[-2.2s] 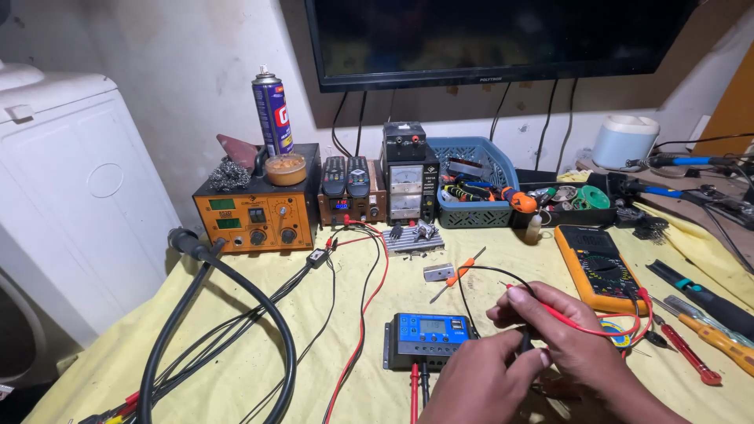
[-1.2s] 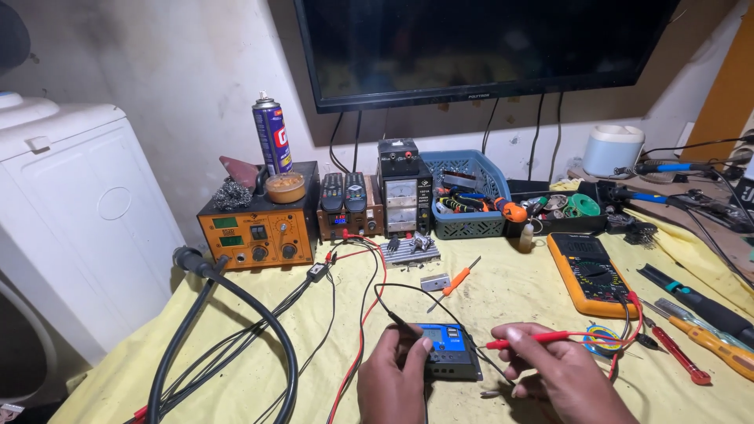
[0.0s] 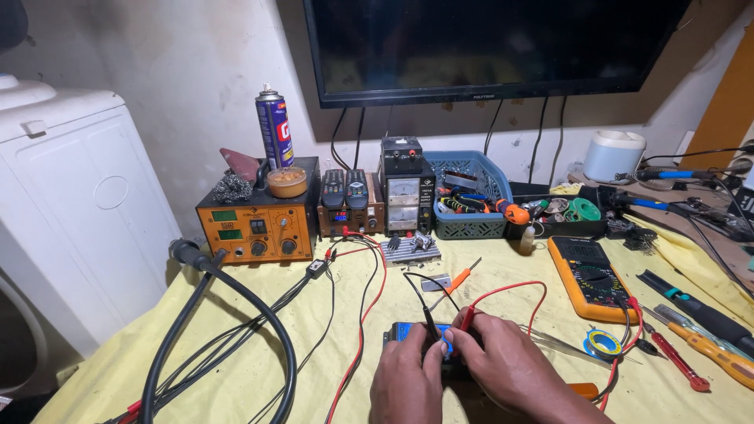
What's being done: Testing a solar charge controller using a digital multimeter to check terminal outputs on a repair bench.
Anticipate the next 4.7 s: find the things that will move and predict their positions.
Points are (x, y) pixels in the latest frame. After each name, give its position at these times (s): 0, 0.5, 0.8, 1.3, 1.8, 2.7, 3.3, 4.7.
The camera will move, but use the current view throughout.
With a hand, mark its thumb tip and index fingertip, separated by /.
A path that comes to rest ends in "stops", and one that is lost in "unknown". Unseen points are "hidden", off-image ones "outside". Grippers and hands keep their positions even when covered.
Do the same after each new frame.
red multimeter probe: (467, 322) (474, 325) (474, 325) (474, 326) (475, 323) (492, 328) (408, 303) (418, 322)
black multimeter probe: (431, 325) (402, 311) (387, 319) (401, 324) (416, 321) (502, 372) (470, 345) (446, 332)
left hand: (439, 344)/(434, 342) (417, 325)/(417, 323) (403, 331)/(408, 333) (416, 341)/(417, 338) (426, 340)/(417, 342) (464, 354)/(478, 362) (419, 319)/(427, 327) (423, 342)/(421, 352)
right hand: (450, 329)/(459, 348) (457, 330)/(463, 349) (456, 329)/(461, 353) (456, 333)/(458, 350) (454, 332)/(457, 350) (478, 325)/(465, 335) (478, 329)/(460, 319) (455, 349)/(430, 332)

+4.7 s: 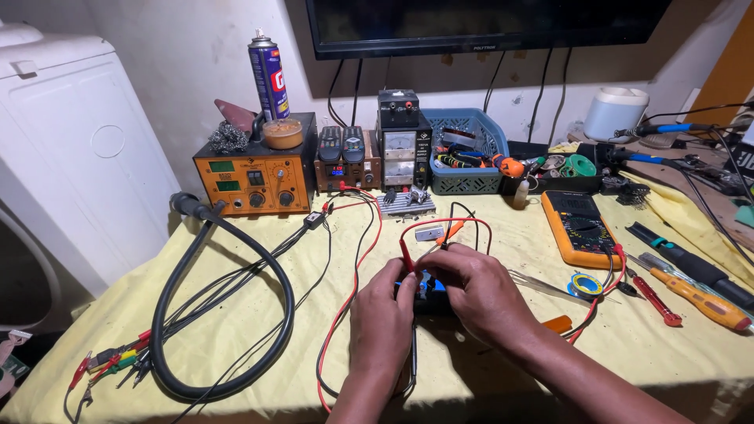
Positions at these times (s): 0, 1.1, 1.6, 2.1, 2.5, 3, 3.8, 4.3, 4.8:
black multimeter probe: (434, 269) (437, 262) (452, 254) (458, 264) (473, 257) hidden hidden hidden hidden
right hand: (442, 284)/(419, 269) (435, 282)/(417, 274) (448, 285)/(427, 270) (462, 260)/(445, 246) (466, 268)/(450, 257) (497, 276)/(467, 271) (488, 303)/(463, 292) stops

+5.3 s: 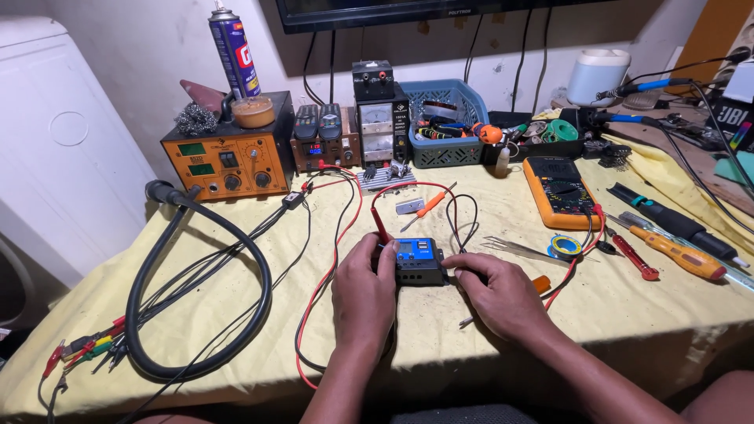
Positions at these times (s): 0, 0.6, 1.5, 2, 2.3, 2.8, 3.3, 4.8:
red multimeter probe: (381, 227) (381, 227) (381, 228) (381, 228) (380, 228) (380, 228) (379, 228) (477, 235)
left hand: (390, 243)/(392, 258) (390, 244)/(391, 260) (393, 246)/(393, 250) (393, 245)/(394, 248) (393, 245)/(393, 248) (390, 244)/(391, 259) (389, 244)/(390, 260) (471, 266)/(471, 253)
right hand: (461, 271)/(443, 266) (462, 272)/(445, 267) (464, 274)/(445, 266) (463, 275)/(444, 269) (462, 272)/(445, 267) (459, 272)/(444, 271) (458, 272)/(444, 270) (473, 247)/(463, 270)

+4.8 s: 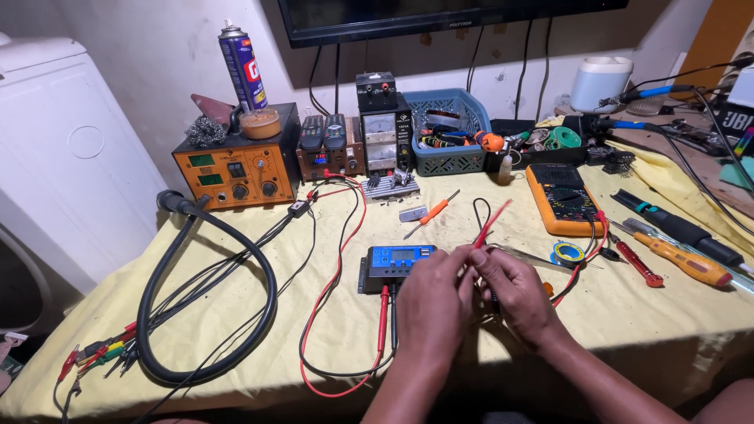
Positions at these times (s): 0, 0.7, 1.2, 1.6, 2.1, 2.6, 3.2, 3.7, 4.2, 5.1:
blue and black solar charge controller: (398, 267) (406, 272) (397, 261) (397, 251) (401, 253) (396, 270) (397, 274) (394, 275) (395, 271) (401, 271)
red multimeter probe: (478, 241) (487, 265) (488, 264) (487, 265) (487, 266) (485, 266) stops
left hand: (472, 271)/(472, 259) (370, 301)/(374, 239) (373, 292)/(382, 229) (370, 278)/(380, 210) (375, 282)/(381, 215) (379, 302)/(380, 245) (381, 302)/(374, 249) (369, 281)/(363, 244) (376, 263)/(359, 241) (402, 270)/(369, 247)
right hand: (475, 253)/(465, 276) (483, 245)/(466, 270) (492, 243)/(470, 269) (491, 243)/(470, 273) (486, 245)/(468, 274) (484, 244)/(467, 277) stops

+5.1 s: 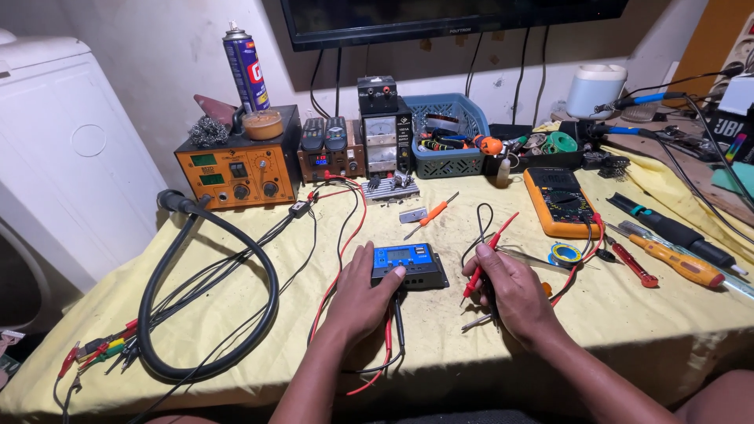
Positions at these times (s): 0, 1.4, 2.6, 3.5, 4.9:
red multimeter probe: (481, 266) (480, 267) (480, 266) (480, 268) (478, 248)
black multimeter probe: (491, 302) (490, 300) (488, 299) (489, 301) (490, 265)
right hand: (479, 245)/(463, 276) (476, 247)/(463, 279) (477, 248)/(464, 280) (475, 248)/(463, 280) (469, 243)/(478, 214)

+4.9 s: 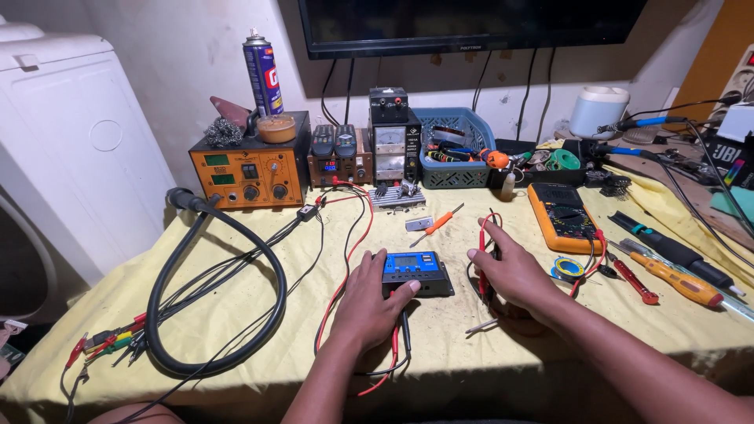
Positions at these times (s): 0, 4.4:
red multimeter probe: (482, 259) (515, 290)
black multimeter probe: (494, 277) (520, 298)
left hand: (418, 281)/(383, 253) (399, 270)/(374, 245)

